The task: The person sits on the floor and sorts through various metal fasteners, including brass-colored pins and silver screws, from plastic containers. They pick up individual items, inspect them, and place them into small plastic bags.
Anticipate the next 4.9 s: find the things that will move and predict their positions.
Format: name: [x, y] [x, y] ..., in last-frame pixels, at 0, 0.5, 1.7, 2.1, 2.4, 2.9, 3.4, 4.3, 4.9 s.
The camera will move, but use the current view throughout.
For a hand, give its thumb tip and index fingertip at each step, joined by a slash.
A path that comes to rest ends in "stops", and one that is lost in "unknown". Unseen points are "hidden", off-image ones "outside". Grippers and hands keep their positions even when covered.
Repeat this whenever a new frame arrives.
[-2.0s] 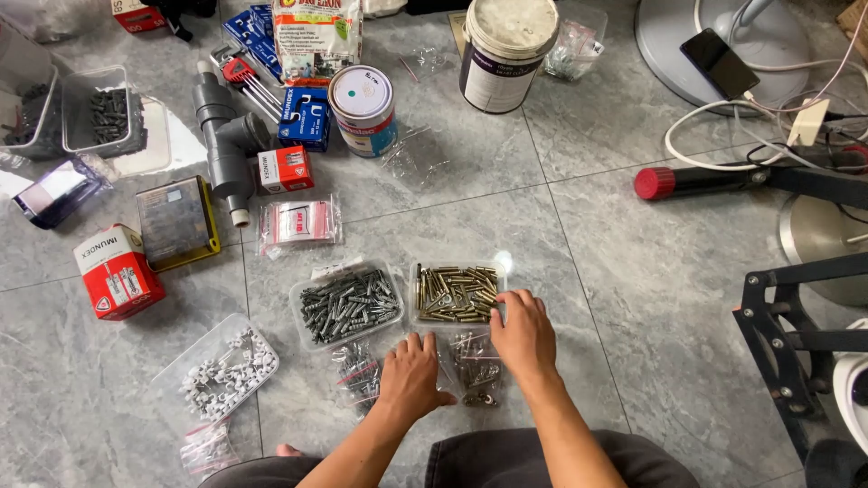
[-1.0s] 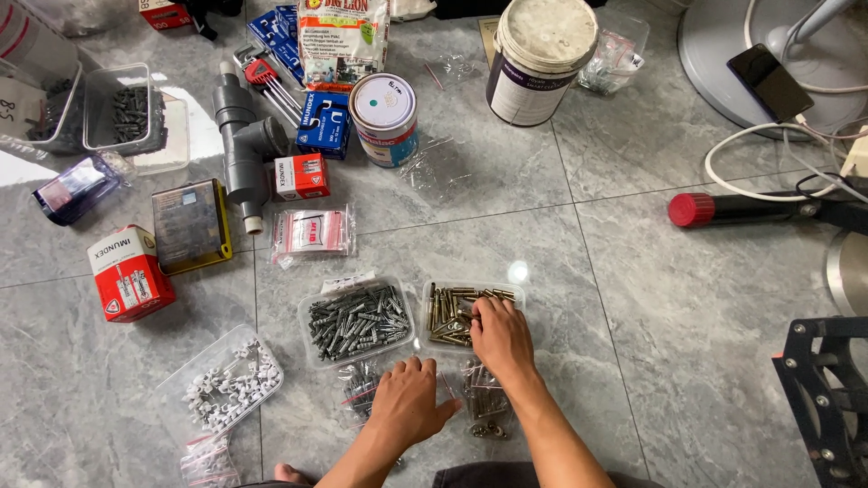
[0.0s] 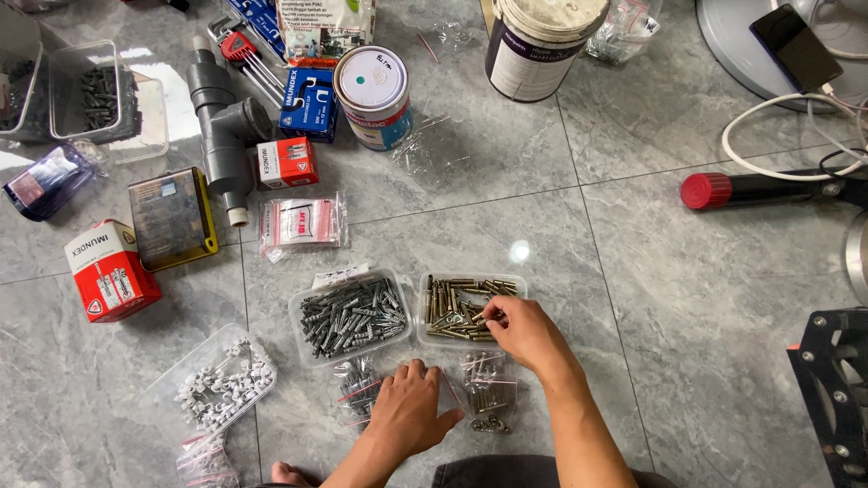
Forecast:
left hand: [465, 412]/[436, 379] [466, 414]/[436, 379] [471, 367]/[451, 335] [469, 372]/[449, 330] [472, 371]/[453, 331] [474, 372]/[457, 329] [478, 370]/[461, 331] [464, 355]/[445, 311] [472, 356]/[449, 304]
right hand: [488, 325]/[485, 323] [474, 329]/[476, 311] [500, 326]/[492, 322] [480, 337]/[482, 327] [475, 330]/[485, 335] [487, 304]/[494, 316] [490, 300]/[488, 310] [546, 273]/[535, 269] [499, 327]/[497, 300]

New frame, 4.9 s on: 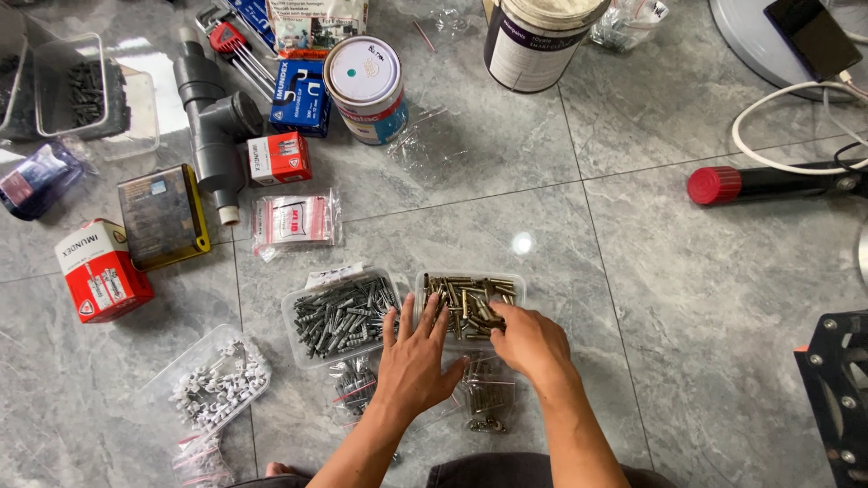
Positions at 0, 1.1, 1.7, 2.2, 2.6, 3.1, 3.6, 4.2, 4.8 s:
brass anchor sleeve: hidden hidden hidden hidden hidden hidden [504, 306] outside outside
threaded anchor bolt: hidden hidden [441, 314] [420, 320] [402, 325] [424, 336] [398, 361] outside outside
left hand: [468, 359]/[445, 306] [468, 361]/[447, 331] [450, 333]/[447, 304] [407, 333]/[407, 292] [406, 334]/[407, 309] [420, 344]/[426, 330] [419, 368]/[425, 348] outside outside
right hand: [495, 330]/[494, 301] [477, 333]/[484, 323] [443, 315]/[442, 304] [448, 308]/[446, 286] [436, 313]/[456, 303] [452, 304]/[459, 303] [518, 314]/[526, 306] outside outside

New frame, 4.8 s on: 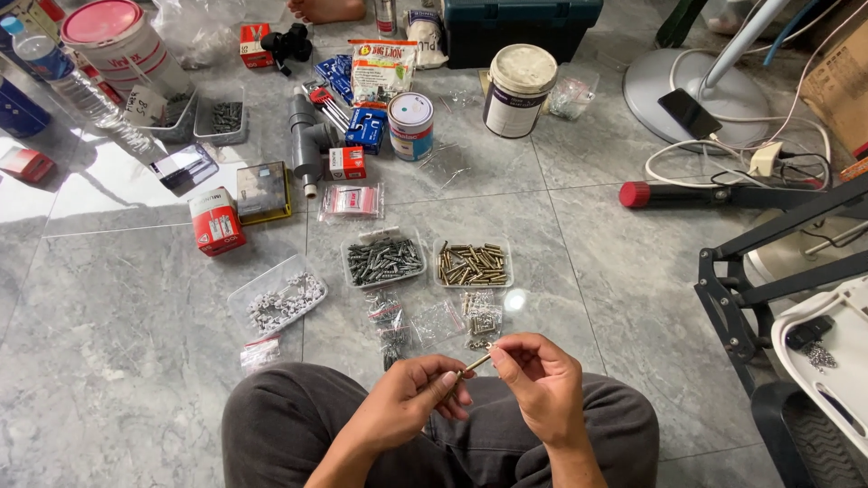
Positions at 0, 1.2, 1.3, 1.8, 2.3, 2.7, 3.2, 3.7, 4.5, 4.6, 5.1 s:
brass anchor sleeve: [476, 363] [440, 226] [440, 226] [441, 228] [444, 231] [445, 229] [448, 232] [455, 234] stops
left hand: [455, 376]/[474, 378] [435, 214]/[433, 218] [434, 217]/[431, 220] [435, 222]/[430, 224] [438, 224]/[432, 228] [438, 218]/[434, 225] [441, 223]/[438, 229] [447, 229]/[444, 234] [447, 233]/[444, 236] [447, 234]/[444, 236] [449, 238]/[457, 236]
right hand: [494, 355]/[496, 348] [457, 269]/[459, 264] [459, 268]/[459, 264] [473, 261]/[474, 261] [478, 266]/[474, 257] [482, 272]/[484, 263] [488, 268]/[488, 268] [475, 274]/[480, 269] [475, 270]/[474, 262] stops

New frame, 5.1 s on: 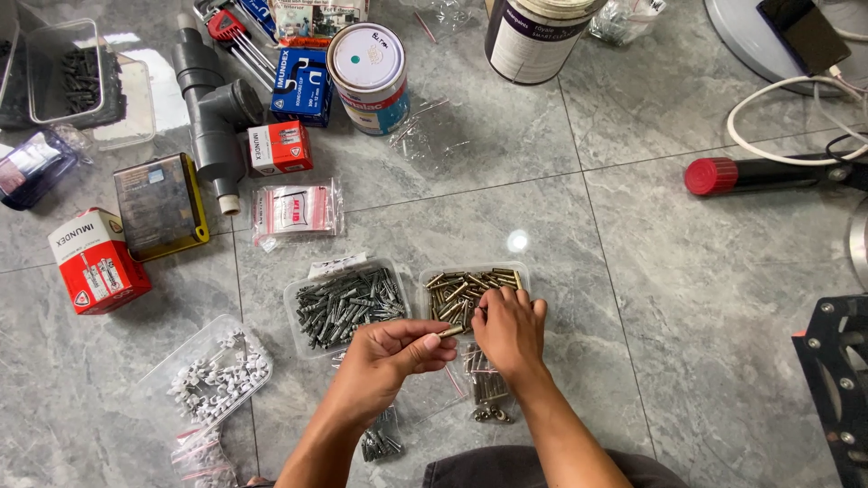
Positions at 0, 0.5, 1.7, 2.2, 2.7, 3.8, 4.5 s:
brass anchor sleeve: [450, 331] [440, 323] [459, 337] [458, 341] [445, 328] [439, 325] [388, 325]
small metal washer: hidden hidden [470, 335] [468, 342] [496, 312] [440, 322] [388, 322]
left hand: [440, 341]/[452, 327] [432, 335]/[444, 328] [451, 344]/[461, 342] [449, 344]/[461, 342] [435, 334]/[447, 327] [426, 332]/[435, 322] [387, 334]/[392, 322]
right hand: [478, 311]/[483, 310] [480, 298]/[481, 301] [472, 348]/[473, 333] [466, 349]/[463, 338] [504, 318]/[499, 309] [487, 304]/[474, 288] [481, 308]/[481, 292]

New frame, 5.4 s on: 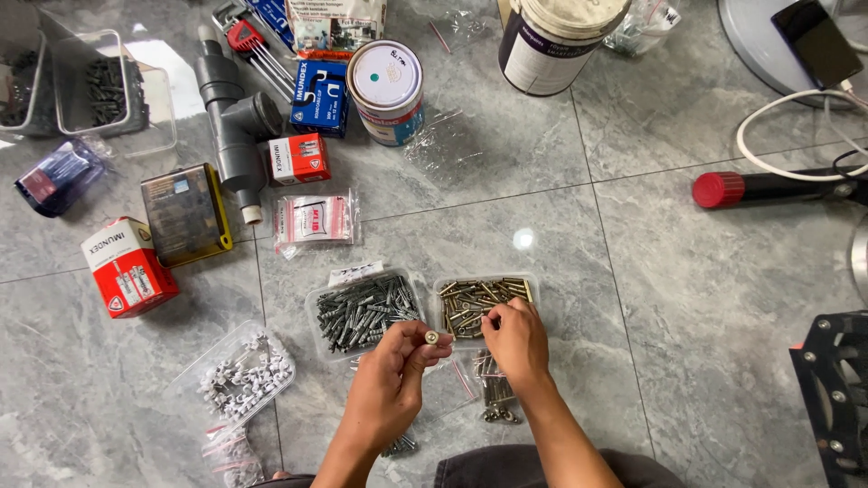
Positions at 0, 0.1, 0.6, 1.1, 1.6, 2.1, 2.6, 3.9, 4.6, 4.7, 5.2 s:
brass anchor sleeve: [431, 339] [429, 346] outside outside outside outside outside outside outside outside outside
small metal nut: hidden hidden [502, 343] outside outside outside outside hidden hidden hidden hidden
small metal washer: [431, 336] [429, 343] [361, 482] outside hidden hidden hidden hidden hidden hidden hidden
left hand: [428, 350]/[433, 338] [427, 360]/[431, 348] outside outside outside outside outside outside outside outside outside
right hand: [486, 317]/[492, 323] [484, 317]/[495, 317] [495, 347]/[495, 354] outside outside outside outside outside outside outside outside

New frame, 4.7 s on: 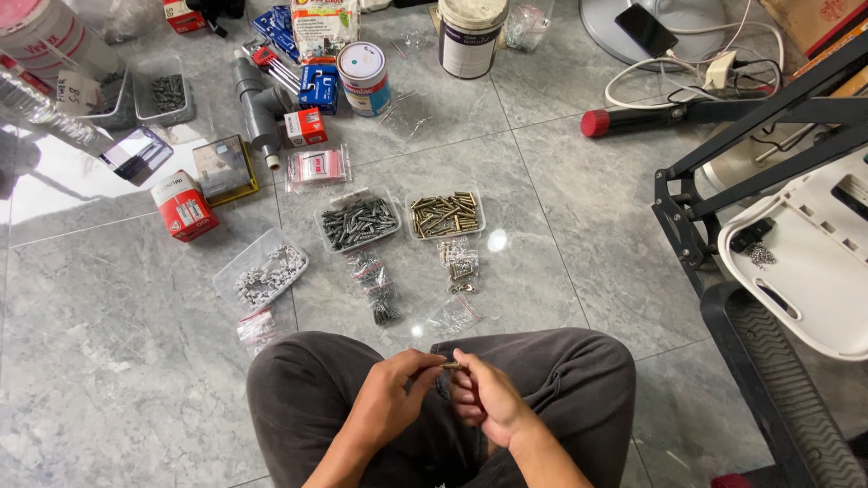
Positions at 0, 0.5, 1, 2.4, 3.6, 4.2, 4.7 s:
brass anchor sleeve: [450, 365] [440, 412] [461, 378] [463, 401] [462, 282] [457, 277] [456, 277]
left hand: [438, 372]/[445, 362] [435, 395]/[427, 430] [453, 370]/[446, 402] [454, 402]/[449, 420] [458, 285]/[455, 296] [454, 271]/[450, 291] [452, 269]/[450, 294]
right hand: [456, 349]/[471, 384] [452, 414]/[453, 428] [474, 370]/[479, 399] [476, 391]/[478, 423] [469, 276]/[474, 301] [465, 270]/[464, 293] [464, 275]/[461, 287]

